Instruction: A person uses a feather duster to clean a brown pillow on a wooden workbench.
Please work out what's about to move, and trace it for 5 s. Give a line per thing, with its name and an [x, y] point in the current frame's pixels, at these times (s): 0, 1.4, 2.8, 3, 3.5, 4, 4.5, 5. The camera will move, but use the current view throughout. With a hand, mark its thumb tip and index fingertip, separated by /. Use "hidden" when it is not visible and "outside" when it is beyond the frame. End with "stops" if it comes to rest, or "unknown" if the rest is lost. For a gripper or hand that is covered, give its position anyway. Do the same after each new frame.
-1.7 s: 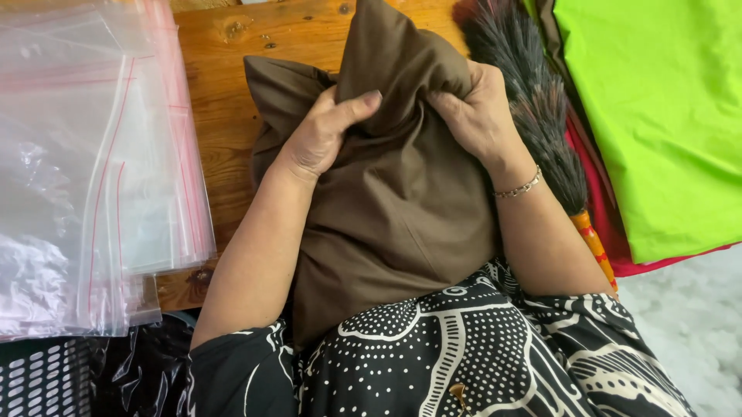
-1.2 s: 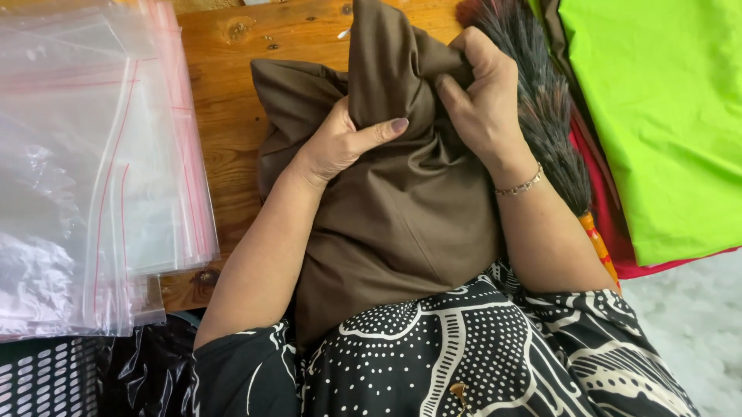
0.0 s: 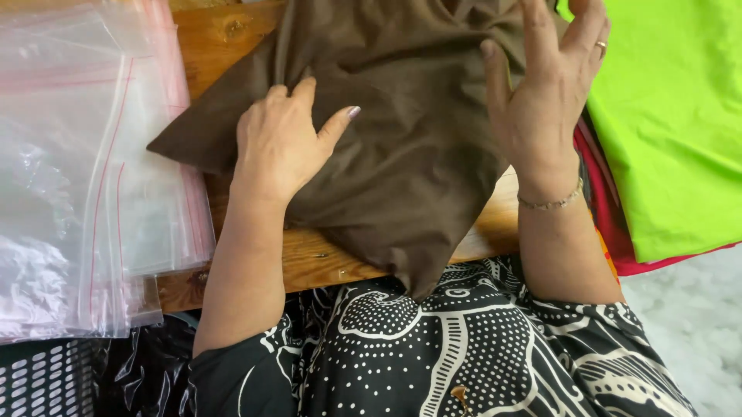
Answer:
brown pillow: [371, 122] [379, 147] [361, 162] [363, 157] [364, 158] [367, 161] [362, 160] [359, 163]
left hand: [352, 109]/[308, 88] [379, 203]/[357, 148] [387, 95]/[365, 43] [346, 81]/[305, 30] [360, 65]/[351, 70] [408, 131]/[382, 76] [410, 142]/[380, 54] [403, 114]/[377, 46]
right hand: [492, 42]/outside [491, 106]/[476, 75] [415, 63]/[446, 64] [459, 37]/[477, 11] [390, 115]/[407, 108] [405, 73]/[416, 85] [398, 79]/[405, 93] [383, 109]/[401, 112]

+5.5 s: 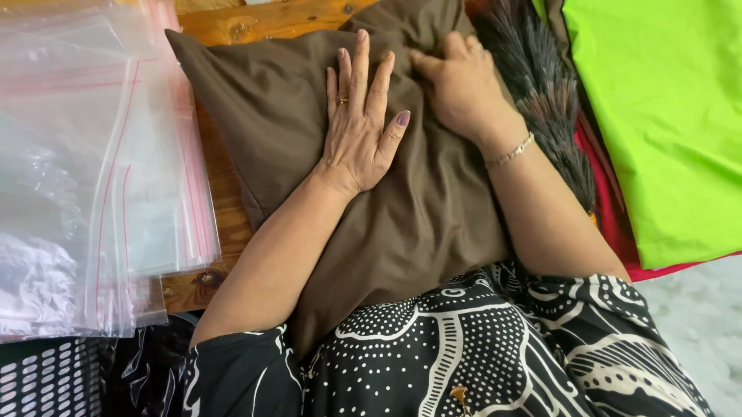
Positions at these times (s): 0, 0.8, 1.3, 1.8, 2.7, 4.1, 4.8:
brown pillow: [366, 162] [378, 162] [375, 156] [375, 161] [386, 150] [381, 142] [366, 153]
feather duster with orange handle: [554, 127] [554, 127] [554, 127] [554, 127] [554, 127] [554, 127] [464, 121]
left hand: [406, 115]/[388, 53] [402, 109]/[394, 62] [406, 104]/[394, 59] [410, 108]/[395, 69] [375, 84]/[357, 98] [464, 174]/[416, 93] [477, 205]/[438, 147]
right hand: [424, 71]/[407, 52] [425, 142]/[409, 120] [443, 168]/[472, 116] [432, 155]/[451, 112] [509, 101]/[501, 90] [546, 169]/[554, 145] [543, 149]/[510, 122]

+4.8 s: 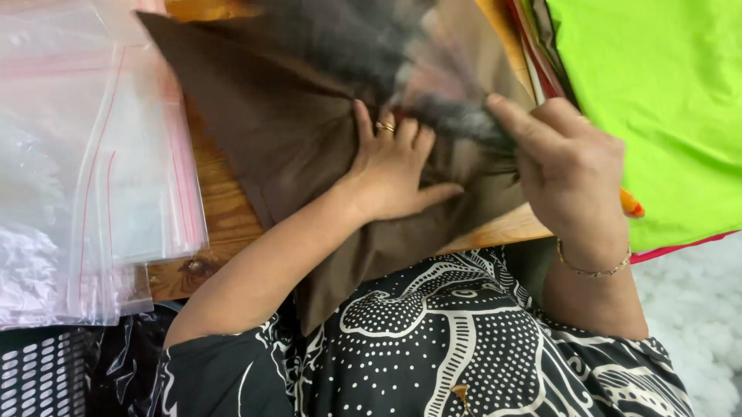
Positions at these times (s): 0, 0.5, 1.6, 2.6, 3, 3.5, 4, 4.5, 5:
brown pillow: [354, 139] [397, 149] [352, 87] [356, 106] [377, 124] [375, 126] stops
feather duster with orange handle: [446, 98] [397, 168] [491, 58] [523, 51] [541, 61] [414, 128] [402, 134] [411, 134] [416, 122]
left hand: [463, 189]/[425, 134] [426, 184]/[424, 123] [401, 151]/[371, 86] [376, 189]/[370, 173] [439, 178]/[427, 95] [412, 170]/[352, 149] [406, 180]/[354, 153] [388, 153]/[342, 141] [366, 134]/[323, 123]
right hand: [525, 128]/[493, 101] [467, 173]/[438, 162] [516, 125]/[504, 80] [563, 112]/[554, 79] [578, 97]/[572, 64] [487, 151]/[461, 130] [476, 156]/[452, 136] [483, 161]/[462, 135] [489, 158]/[466, 128]

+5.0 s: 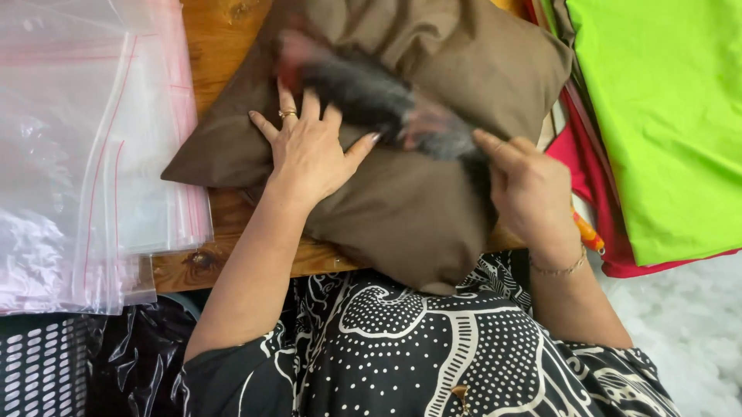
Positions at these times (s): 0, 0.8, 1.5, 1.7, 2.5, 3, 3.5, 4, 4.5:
brown pillow: [380, 127] [402, 130] [402, 120] [404, 125] [401, 125] [395, 116] [380, 121] [377, 117] [369, 109]
feather duster with orange handle: [427, 123] [497, 60] [398, 161] [452, 73] [422, 111] [427, 124] [419, 154] [433, 127] [437, 80]
left hand: [376, 134]/[332, 121] [400, 136]/[333, 110] [367, 124]/[349, 105] [368, 133]/[338, 97] [364, 130]/[319, 107] [346, 130]/[334, 130] [310, 147]/[320, 160] [342, 116]/[318, 132] [340, 158]/[331, 158]
right hand: [499, 162]/[477, 131] [533, 134]/[528, 101] [479, 187]/[452, 162] [522, 119]/[504, 92] [494, 142]/[474, 120] [499, 174]/[480, 143] [491, 194]/[462, 168] [499, 182]/[482, 151] [502, 143]/[509, 126]

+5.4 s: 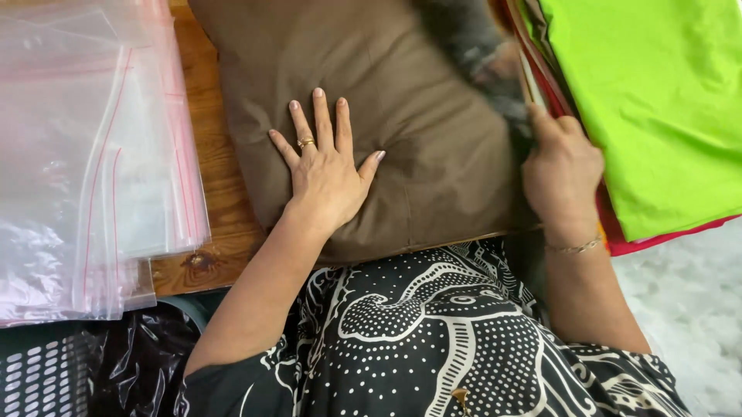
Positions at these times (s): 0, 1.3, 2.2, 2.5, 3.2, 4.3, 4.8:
feather duster with orange handle: [493, 64] [400, 135] [426, 47] [484, 7] [523, 49] [508, 42] [513, 44]
left hand: [380, 152]/[338, 100] [375, 165]/[346, 139] [276, 100]/[270, 117] [346, 158]/[328, 180] [348, 115]/[316, 74] [350, 113]/[317, 71] [338, 116]/[305, 76]
right hand: [544, 144]/[533, 108] [472, 185]/[448, 145] [511, 98]/[507, 77] [468, 32]/[471, 15] [541, 124]/[534, 85] [534, 104]/[524, 75] [519, 114]/[528, 96]

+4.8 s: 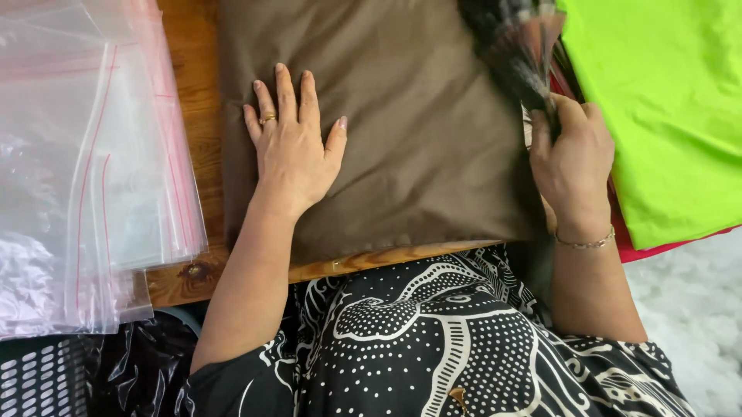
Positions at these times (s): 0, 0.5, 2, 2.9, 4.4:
brown pillow: [373, 116] [355, 118] [421, 152] [361, 133] [358, 137]
feather duster with orange handle: [529, 46] [424, 52] [392, 120] [537, 49] [449, 124]
left hand: [343, 122]/[307, 77] [293, 115]/[283, 130] [353, 129]/[346, 104] [352, 142]/[312, 80] [316, 211]/[250, 118]
right hand: [532, 121]/[543, 101] [513, 110]/[503, 66] [489, 174]/[462, 136] [576, 143]/[563, 94] [511, 184]/[494, 156]

